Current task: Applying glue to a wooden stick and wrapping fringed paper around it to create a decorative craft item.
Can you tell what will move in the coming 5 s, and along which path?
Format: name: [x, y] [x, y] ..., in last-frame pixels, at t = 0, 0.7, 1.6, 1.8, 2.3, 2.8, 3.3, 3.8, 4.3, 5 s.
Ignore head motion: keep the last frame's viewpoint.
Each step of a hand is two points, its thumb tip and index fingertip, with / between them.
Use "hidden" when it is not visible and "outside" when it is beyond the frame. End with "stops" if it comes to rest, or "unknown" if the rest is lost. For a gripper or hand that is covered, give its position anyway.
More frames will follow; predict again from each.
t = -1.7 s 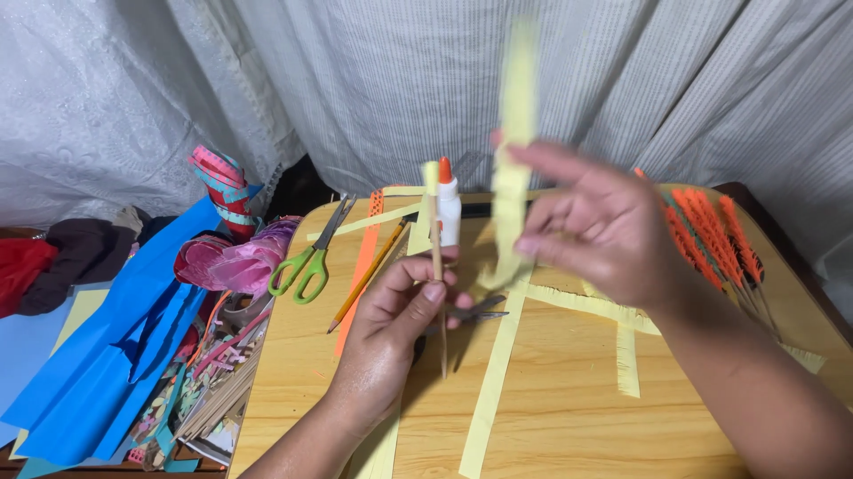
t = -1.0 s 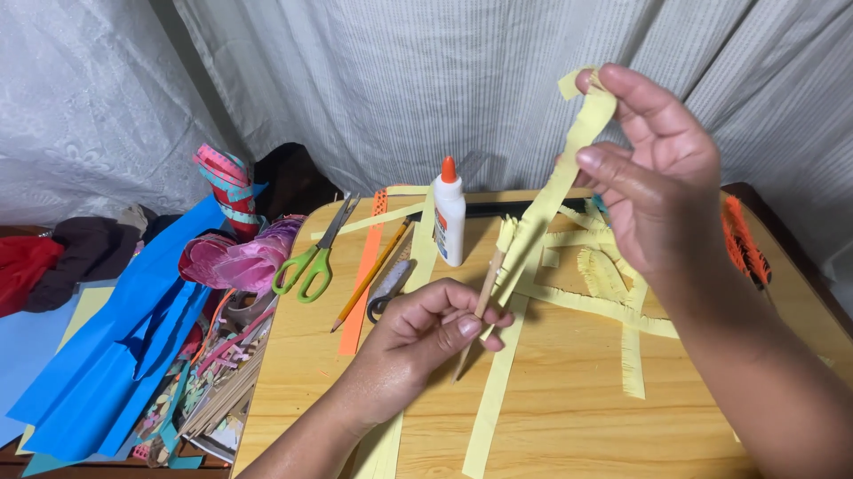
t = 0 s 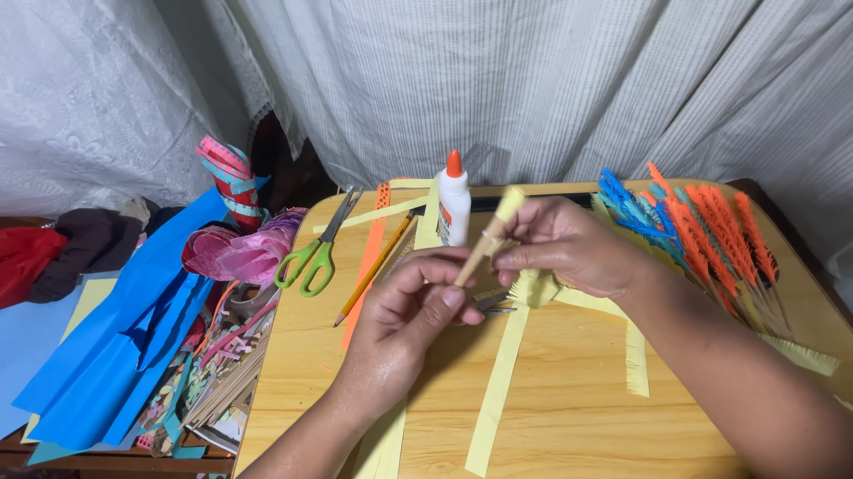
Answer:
wooden stick: [465, 275] [457, 271] [466, 280] [487, 254] [535, 346] [556, 365] [549, 376] [562, 367] [566, 360] [546, 387]
yellow fringed paper strip: [530, 277] [532, 295] [514, 309] [518, 297] [529, 317] [542, 344] [525, 333] [536, 332] [546, 338] [529, 325]
white Elmer's glue bottle with orange cap: [453, 208] [453, 208] [453, 208] [453, 208] [453, 208] [453, 208] [453, 208] [462, 210] [416, 172] [370, 214]
left hand: [457, 292]/[465, 288] [455, 284]/[462, 277] [469, 291]/[472, 286] [445, 269]/[447, 268] [426, 254]/[411, 228] [447, 244]/[404, 192] [476, 246]/[410, 170] [472, 257]/[470, 195] [420, 218]/[406, 183] [350, 203]/[333, 197]
right hand: [500, 263]/[492, 244] [491, 243]/[484, 239] [469, 279]/[463, 275] [490, 254]/[488, 249] [529, 325]/[523, 323] [552, 357]/[546, 351] [535, 374]/[525, 364] [557, 360]/[544, 354] [567, 357]/[556, 341] [533, 377]/[520, 365]

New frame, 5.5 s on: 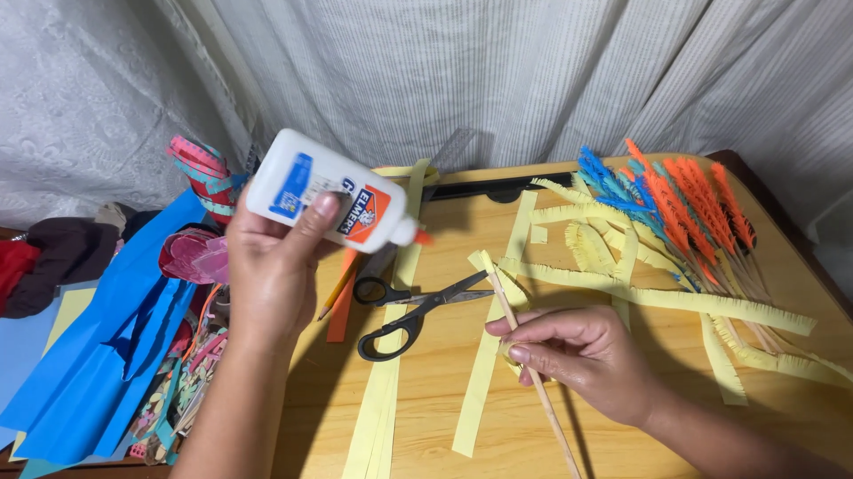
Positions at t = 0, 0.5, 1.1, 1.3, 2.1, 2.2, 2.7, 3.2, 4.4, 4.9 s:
wooden stick: [532, 366] [527, 368] [522, 368] [522, 367] [526, 368] [526, 368] [524, 366] [526, 366] [515, 377] [525, 369]
white Elmer's glue bottle with orange cap: [332, 194] [376, 216] [391, 221] [392, 220] [405, 233] [407, 233] [393, 225] [342, 203] [437, 229] [442, 230]
left hand: [330, 201]/[313, 175] [374, 222]/[351, 194] [392, 227]/[368, 201] [391, 228]/[366, 196] [408, 246]/[386, 214] [411, 248]/[388, 220] [396, 237]/[365, 200] [323, 193]/[313, 188] [451, 247]/[434, 224] [446, 258]/[418, 212]
right hand: [518, 355]/[503, 345] [514, 360]/[501, 351] [509, 368]/[496, 355] [509, 369]/[495, 355] [511, 362]/[498, 351] [510, 364]/[497, 351] [510, 365]/[497, 353] [515, 361]/[500, 345] [502, 374]/[488, 364] [514, 364]/[500, 351]

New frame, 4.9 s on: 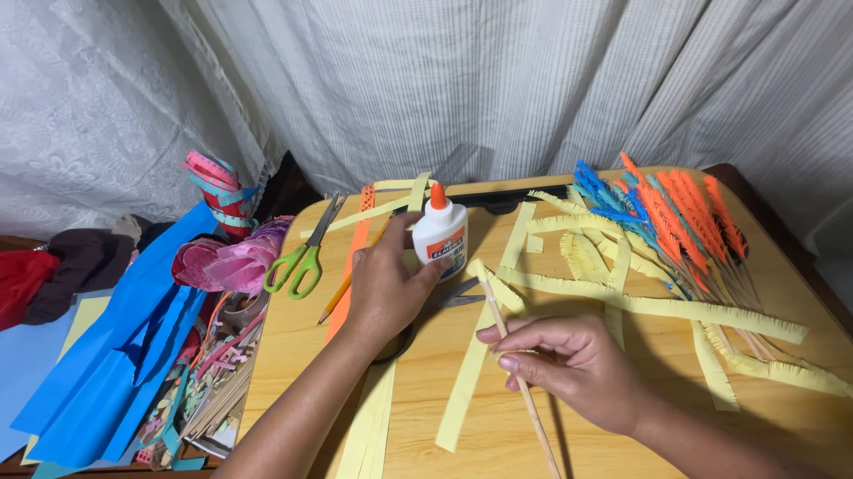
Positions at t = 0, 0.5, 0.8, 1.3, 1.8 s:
wooden stick: [517, 369] [552, 317] [541, 326] [532, 326] [531, 326]
yellow fringed paper strip: [508, 299] [557, 303] [558, 307] [606, 264] [607, 263]
left hand: [443, 263]/[417, 220] [543, 362]/[536, 358] [545, 366]/[550, 365] [528, 363]/[528, 365] [527, 361]/[527, 362]
right hand: [507, 364]/[493, 352] [561, 318]/[547, 303] [554, 324]/[540, 314] [614, 271]/[617, 252] [612, 272]/[613, 253]

